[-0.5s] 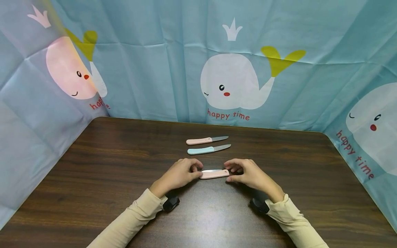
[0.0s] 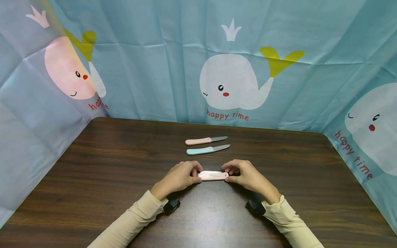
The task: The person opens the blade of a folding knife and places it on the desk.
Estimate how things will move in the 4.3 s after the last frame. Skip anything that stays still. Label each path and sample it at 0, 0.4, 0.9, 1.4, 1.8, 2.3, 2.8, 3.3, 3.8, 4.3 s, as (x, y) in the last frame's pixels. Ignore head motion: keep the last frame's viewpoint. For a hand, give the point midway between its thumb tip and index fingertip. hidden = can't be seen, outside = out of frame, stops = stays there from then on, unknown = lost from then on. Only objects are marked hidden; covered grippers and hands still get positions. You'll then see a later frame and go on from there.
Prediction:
pink folding knife: (215, 176) (215, 178) (216, 175) (217, 168) (216, 168) (223, 181) (224, 182) (221, 181) (222, 188) (216, 181)
left hand: (198, 178) (198, 180) (200, 176) (204, 166) (205, 165) (211, 175) (212, 178) (209, 175) (213, 180) (206, 176)
right hand: (221, 176) (219, 178) (221, 176) (220, 173) (220, 173) (215, 173) (216, 175) (217, 172) (212, 176) (222, 169)

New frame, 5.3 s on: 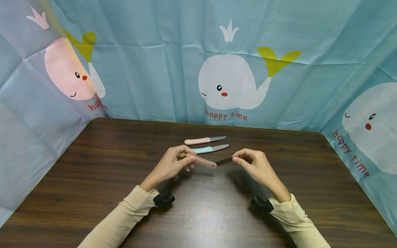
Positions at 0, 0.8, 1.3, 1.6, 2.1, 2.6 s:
left hand: (191, 159) (187, 152) (189, 160) (188, 165) (185, 166) (184, 163)

